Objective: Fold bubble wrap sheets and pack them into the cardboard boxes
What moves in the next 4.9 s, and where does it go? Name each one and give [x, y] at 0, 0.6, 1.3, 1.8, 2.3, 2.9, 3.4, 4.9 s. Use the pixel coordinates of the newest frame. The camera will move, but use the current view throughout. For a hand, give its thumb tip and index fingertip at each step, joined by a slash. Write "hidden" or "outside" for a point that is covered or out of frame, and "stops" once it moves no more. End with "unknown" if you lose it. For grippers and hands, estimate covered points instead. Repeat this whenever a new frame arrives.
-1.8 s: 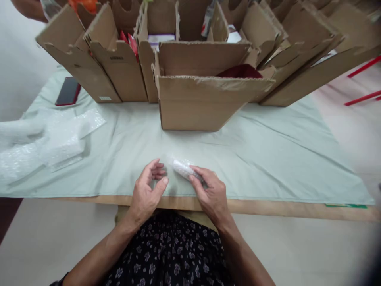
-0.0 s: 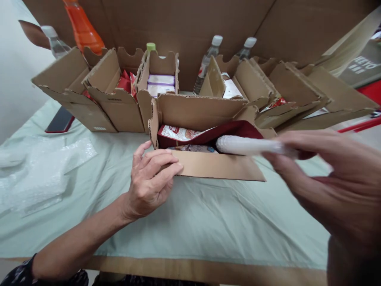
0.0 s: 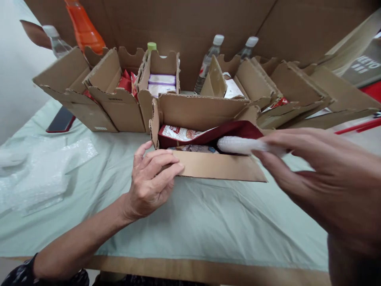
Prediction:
rolled bubble wrap: [247, 145] [200, 148] [196, 159] [192, 169] [198, 180] [205, 170] hidden hidden
cardboard box with maroon item and snack packets: [205, 143] [201, 139] [201, 140] [175, 166] [182, 180] [208, 163] [218, 147] [206, 100]
left hand: [173, 168]/[183, 167] [169, 170]/[180, 164] [176, 162]/[166, 138] [142, 200]/[127, 175] [134, 208]/[124, 180] [173, 177]/[164, 150] [199, 193]/[190, 160] [188, 176]/[194, 160]
right hand: [261, 147]/[260, 144] [205, 143]/[193, 141] [222, 163]/[225, 151] [212, 200]/[216, 182] [223, 224]/[232, 210] [223, 218]/[228, 200] [218, 187]/[220, 179] [200, 136]/[199, 139]

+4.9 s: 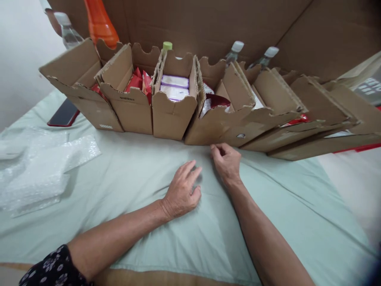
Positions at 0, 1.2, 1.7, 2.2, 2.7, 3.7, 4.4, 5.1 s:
cardboard box with maroon item and snack packets: [220, 107] [219, 94] stops
cardboard box with purple and white packs: [174, 97] [166, 98] [195, 136] [230, 182] [211, 147] [200, 152] stops
wide bubble wrap sheet: [39, 179] [39, 179] [39, 179] [39, 179] [40, 167] [165, 231] [170, 257] [174, 242]
left hand: [195, 186]/[202, 169] [204, 200]/[210, 196] [153, 254]/[153, 234] [153, 189]/[165, 169] [74, 176]/[68, 167] [139, 209]/[144, 191] [139, 215]/[141, 210] [180, 235]/[177, 201]
right hand: [210, 144]/[208, 147] [182, 119]/[179, 118] unknown

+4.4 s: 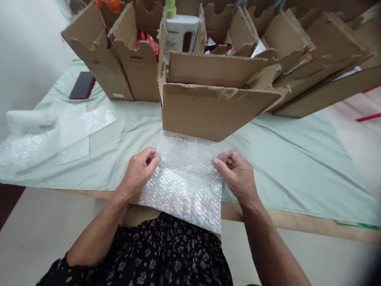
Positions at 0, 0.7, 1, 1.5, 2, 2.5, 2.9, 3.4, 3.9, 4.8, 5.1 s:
wide bubble wrap sheet: [185, 181] [188, 178] [186, 178] [185, 178] [187, 177] [187, 177] [186, 178] [184, 177] [191, 160] [188, 156] [188, 159]
left hand: [159, 158]/[159, 156] [192, 174]/[188, 151] [180, 170]/[176, 150] [181, 161]/[179, 144] [180, 173]/[181, 154] [178, 174]/[178, 157] [174, 175]/[173, 155] [167, 185]/[169, 167] [163, 168]/[165, 160] [159, 152]/[156, 144] [160, 154]/[159, 155]
right hand: [213, 159]/[218, 161] [186, 169]/[187, 149] [191, 168]/[196, 150] [188, 164]/[190, 148] [194, 164]/[196, 149] [225, 208]/[214, 189] [215, 196]/[209, 195] [218, 198]/[208, 198] [220, 159]/[217, 163] [212, 148]/[214, 146] [209, 150]/[211, 152]

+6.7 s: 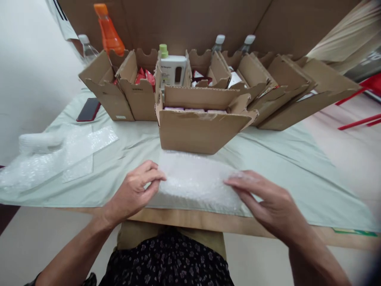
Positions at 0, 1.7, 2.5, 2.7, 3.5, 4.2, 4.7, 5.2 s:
cardboard box with purple and white packs: [199, 121] [199, 121] [163, 145] [172, 116] [157, 124] [165, 117] [170, 104] [176, 84]
wide bubble wrap sheet: [196, 180] [204, 107] [166, 139] [172, 105] [152, 117] [164, 114] [171, 99] [176, 73]
left hand: [156, 176]/[167, 181] [172, 91]/[173, 90] [138, 165]/[131, 148] [143, 137]/[132, 115] [163, 165]/[131, 143] [182, 177]/[164, 149] [183, 161]/[175, 132] [184, 130]/[178, 117]
right hand: [236, 185]/[223, 184] [262, 93]/[258, 96] [191, 163]/[199, 128] [200, 137]/[202, 114] [187, 108]/[187, 94] [188, 104]/[184, 93] [190, 113]/[183, 116] [193, 114]/[186, 120]

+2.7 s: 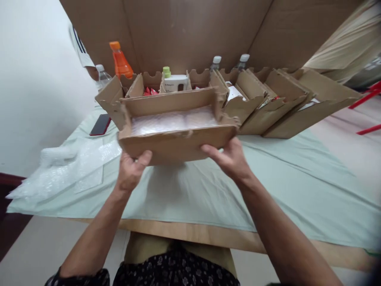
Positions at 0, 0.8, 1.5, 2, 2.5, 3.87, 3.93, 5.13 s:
cardboard box with purple and white packs: [174, 131] [160, 138] [168, 132] [173, 119] [177, 101] [176, 91] stops
wide bubble wrap sheet: [174, 122] [157, 132] [167, 129] [173, 114] [177, 92] stops
cardboard box with red snack bags: [146, 86] [146, 86] [146, 86] [146, 86] [146, 86] hidden hidden [195, 132]
left hand: [148, 151]/[139, 131] [167, 176]/[138, 155] [186, 188]/[168, 161] [187, 172]/[177, 145] [186, 141]/[180, 130] [154, 154]/[152, 146] [147, 150]/[145, 143] [161, 159]/[161, 154]
right hand: [200, 150]/[202, 128] [188, 123]/[188, 110] [189, 119]/[185, 109] [191, 126]/[185, 128] [194, 127]/[188, 132] unknown

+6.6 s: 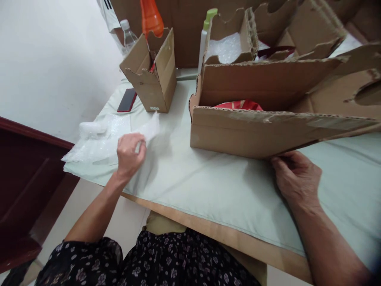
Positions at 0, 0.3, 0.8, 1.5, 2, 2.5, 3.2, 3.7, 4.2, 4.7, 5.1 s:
cardboard box with red snack bags: [265, 113] [256, 120] stops
long bubble wrap strip: [128, 141] [184, 181] [207, 184] [205, 181] [207, 182] [217, 181] [226, 178] [221, 181] stops
left hand: [144, 144]/[148, 142] [210, 204]/[219, 205] [243, 210]/[248, 208] [188, 170]/[192, 159] [178, 166]/[182, 166] [184, 166]/[187, 160] [183, 160]/[186, 160] [197, 169]/[202, 162] [191, 178]/[191, 161] [193, 178]/[197, 165] [190, 184]/[193, 169]
right hand: [272, 160]/[273, 158] [274, 161]/[271, 159] [271, 178]/[266, 176] [261, 180]/[258, 181] [269, 181]/[264, 183] [284, 179]/[281, 179] [283, 178]/[275, 177] [288, 169]/[280, 169] [243, 191]/[237, 176] [258, 180]/[256, 167] [281, 187]/[280, 174]

